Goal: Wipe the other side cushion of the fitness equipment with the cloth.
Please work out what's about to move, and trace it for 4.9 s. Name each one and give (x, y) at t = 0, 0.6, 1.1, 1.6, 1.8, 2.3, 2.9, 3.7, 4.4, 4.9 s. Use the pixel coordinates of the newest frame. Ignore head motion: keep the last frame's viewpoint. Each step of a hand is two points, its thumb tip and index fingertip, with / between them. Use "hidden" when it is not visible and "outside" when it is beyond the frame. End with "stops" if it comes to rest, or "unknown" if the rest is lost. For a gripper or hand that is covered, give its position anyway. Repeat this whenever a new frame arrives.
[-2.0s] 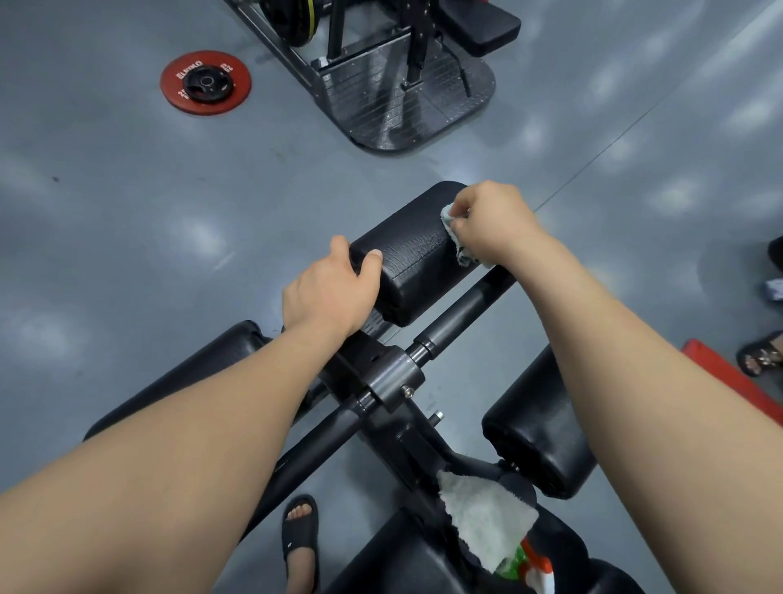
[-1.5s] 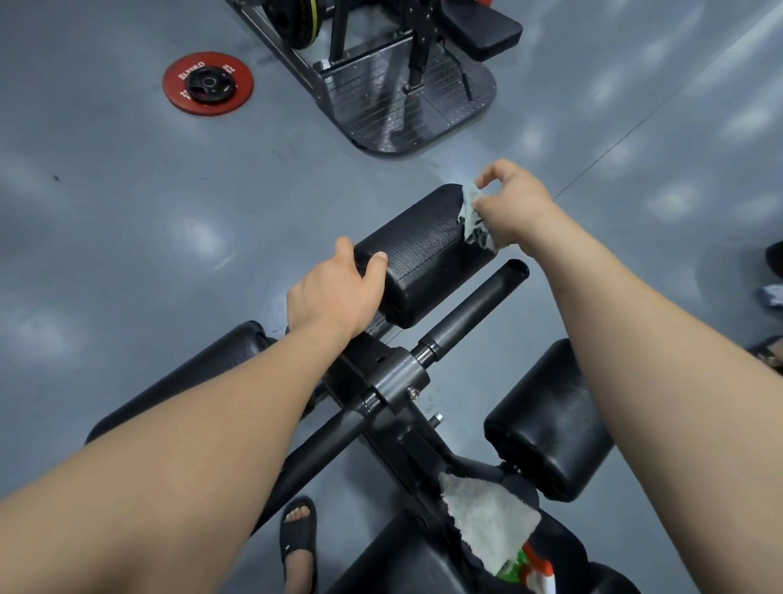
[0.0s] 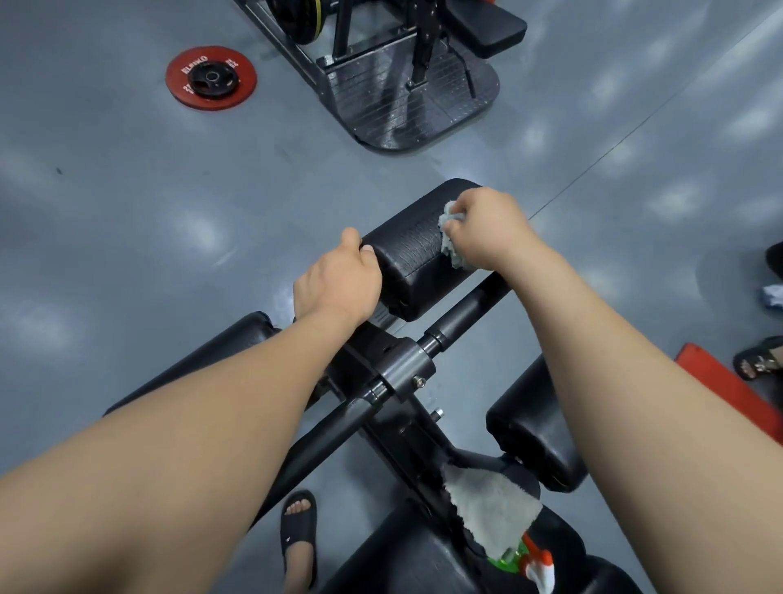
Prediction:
small crumpled pale blue-grey cloth: (451, 234) (402, 274) (477, 212) (477, 193) (470, 191) (415, 233) (422, 235) (416, 251) (426, 244) (401, 268)
left hand: (357, 245)/(352, 254) (356, 246)/(354, 254) (360, 245)/(354, 250) (360, 246)/(362, 236) (360, 247)/(362, 238) (361, 246)/(363, 235) (360, 248)/(362, 239) (366, 249)/(359, 242) (373, 257)/(363, 240) (367, 260)/(364, 231)
right hand: (457, 221)/(461, 224) (396, 270)/(401, 268) (481, 189)/(485, 181) (483, 194)/(475, 194) (483, 197)/(482, 208) (415, 236)/(427, 253) (422, 233)/(437, 245) (416, 247)/(412, 258) (429, 236)/(429, 252) (407, 276)/(391, 268)

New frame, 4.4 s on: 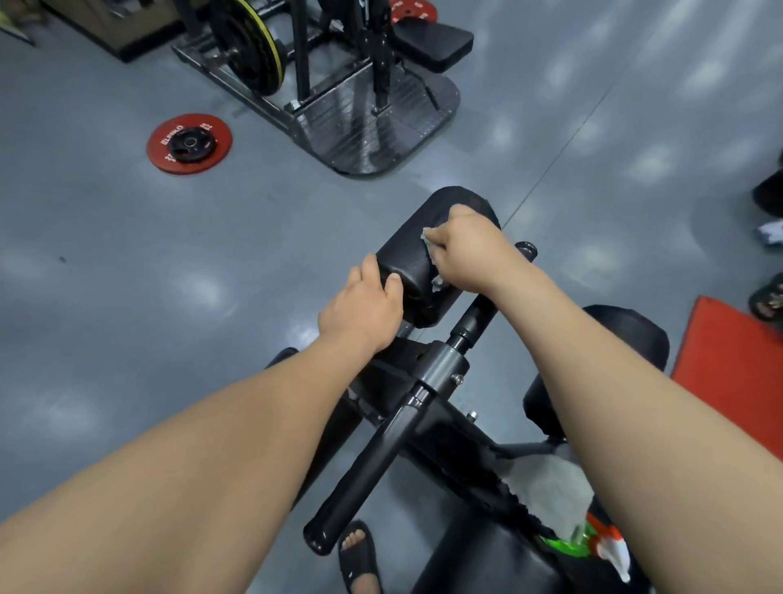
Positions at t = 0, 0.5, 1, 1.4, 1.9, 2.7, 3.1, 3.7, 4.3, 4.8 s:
small crumpled pale blue-grey cloth: (432, 251) (415, 278) (418, 264) (447, 231) (444, 236) (445, 226) (457, 210) (450, 222) (463, 211) (487, 259)
left hand: (386, 273)/(372, 260) (381, 277)/(371, 252) (411, 300)/(378, 252) (425, 286)/(375, 251) (426, 290)/(374, 245) (420, 281)/(377, 250) (426, 284)/(367, 243) (426, 286)/(375, 247) stops
right hand: (433, 244)/(436, 258) (421, 284)/(404, 280) (418, 274)/(416, 267) (453, 218)/(454, 230) (446, 232)/(442, 227) (449, 223)/(451, 231) (464, 206)/(469, 218) (459, 218)/(455, 217) (463, 216)/(460, 205) (483, 268)/(497, 267)

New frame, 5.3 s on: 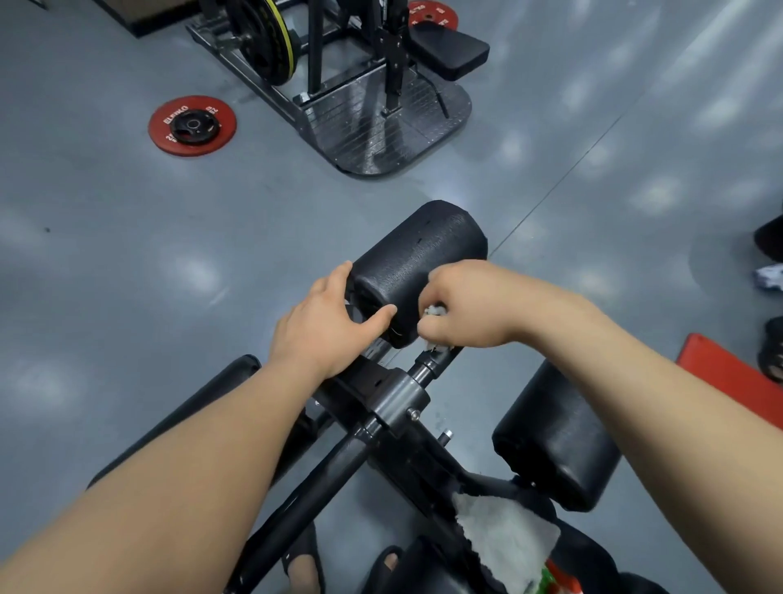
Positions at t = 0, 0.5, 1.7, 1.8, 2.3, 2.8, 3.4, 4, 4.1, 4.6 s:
small crumpled pale blue-grey cloth: (434, 317) (464, 239) (443, 211) (452, 212) (447, 224) (441, 222) (381, 265) (385, 276) (395, 274) (388, 270)
left hand: (394, 303)/(347, 258) (392, 303)/(347, 257) (391, 305)/(350, 263) (392, 305)/(351, 263) (391, 309)/(350, 264) (394, 312)/(349, 259) stops
right hand: (426, 326)/(447, 335) (481, 231)/(469, 208) (450, 216)/(438, 211) (455, 212)/(462, 227) (445, 217)/(449, 207) (442, 213)/(441, 206) (388, 271)/(384, 270) (388, 282)/(385, 270) (396, 274)/(392, 261) (396, 270)/(390, 262)

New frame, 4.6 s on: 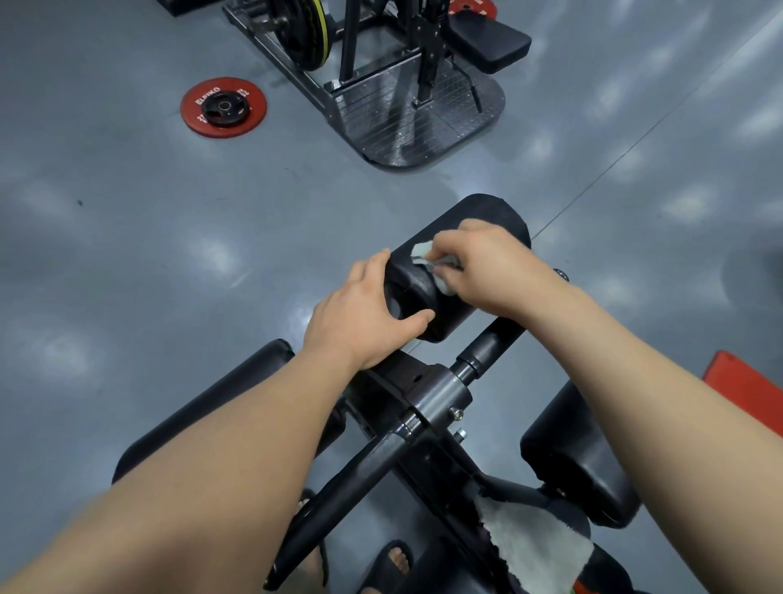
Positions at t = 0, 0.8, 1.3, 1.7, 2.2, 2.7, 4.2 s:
small crumpled pale blue-grey cloth: (431, 262) (489, 218) (492, 215) (486, 219) (506, 210) (495, 206) (497, 217)
left hand: (430, 310)/(385, 246) (431, 309)/(388, 252) (426, 292)/(390, 251) (431, 298)/(392, 250) (431, 294)/(392, 247) (426, 291)/(395, 251) (442, 308)/(394, 251)
right hand: (439, 263)/(432, 253) (499, 216)/(502, 213) (500, 210)/(500, 207) (493, 220)/(490, 213) (514, 205)/(512, 202) (499, 195)/(497, 197) (497, 226)/(499, 213)

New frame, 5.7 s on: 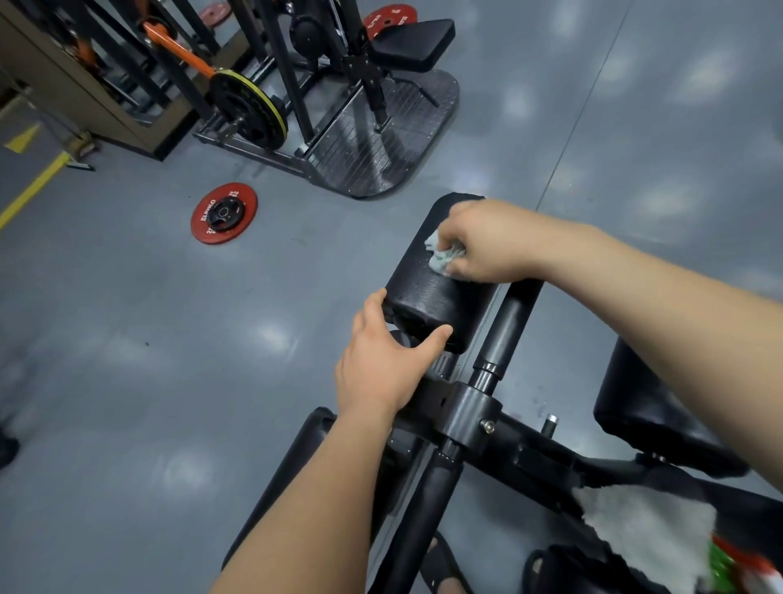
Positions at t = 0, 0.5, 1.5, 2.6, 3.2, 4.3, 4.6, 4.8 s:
small crumpled pale blue-grey cloth: (443, 254) (442, 285) (438, 279) (412, 295) (426, 258) (461, 217) (443, 224) (426, 267)
left hand: (449, 326)/(388, 289) (449, 327)/(387, 291) (382, 325)/(380, 289) (382, 327)/(381, 296) (380, 329)/(382, 298) (396, 319)/(384, 296) stops
right hand: (440, 268)/(440, 253) (453, 293)/(456, 281) (449, 283)/(441, 272) (415, 299)/(412, 292) (427, 259)/(425, 254) (476, 200)/(461, 198) (445, 230)/(441, 223) (430, 271)/(420, 267)

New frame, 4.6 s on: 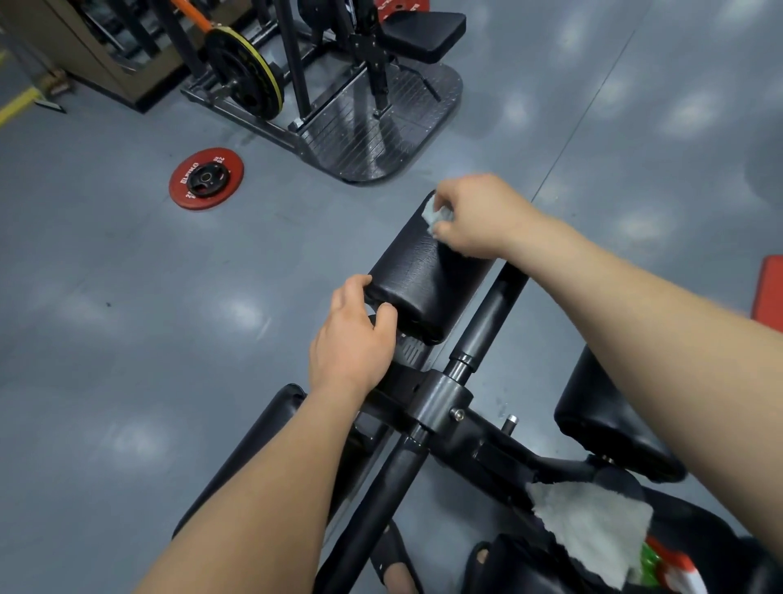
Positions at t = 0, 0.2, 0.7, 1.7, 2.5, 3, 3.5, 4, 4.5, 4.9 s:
small crumpled pale blue-grey cloth: (437, 216) (415, 256) (408, 264) (435, 237) (468, 220) (462, 218) (461, 213) (458, 224) (444, 223) (458, 211)
left hand: (378, 306)/(368, 280) (379, 306)/(369, 279) (378, 307)/(368, 282) (380, 308)/(370, 283) (399, 299)/(371, 279) (411, 306)/(373, 276) (418, 312)/(378, 279) stops
right hand: (438, 222)/(435, 215) (419, 260)/(409, 255) (411, 251)/(416, 254) (448, 235)/(452, 218) (474, 205)/(471, 195) (469, 210)/(473, 216) (469, 220)/(469, 205) (475, 226)/(481, 231) (462, 231)/(462, 229) (469, 201)/(452, 192)

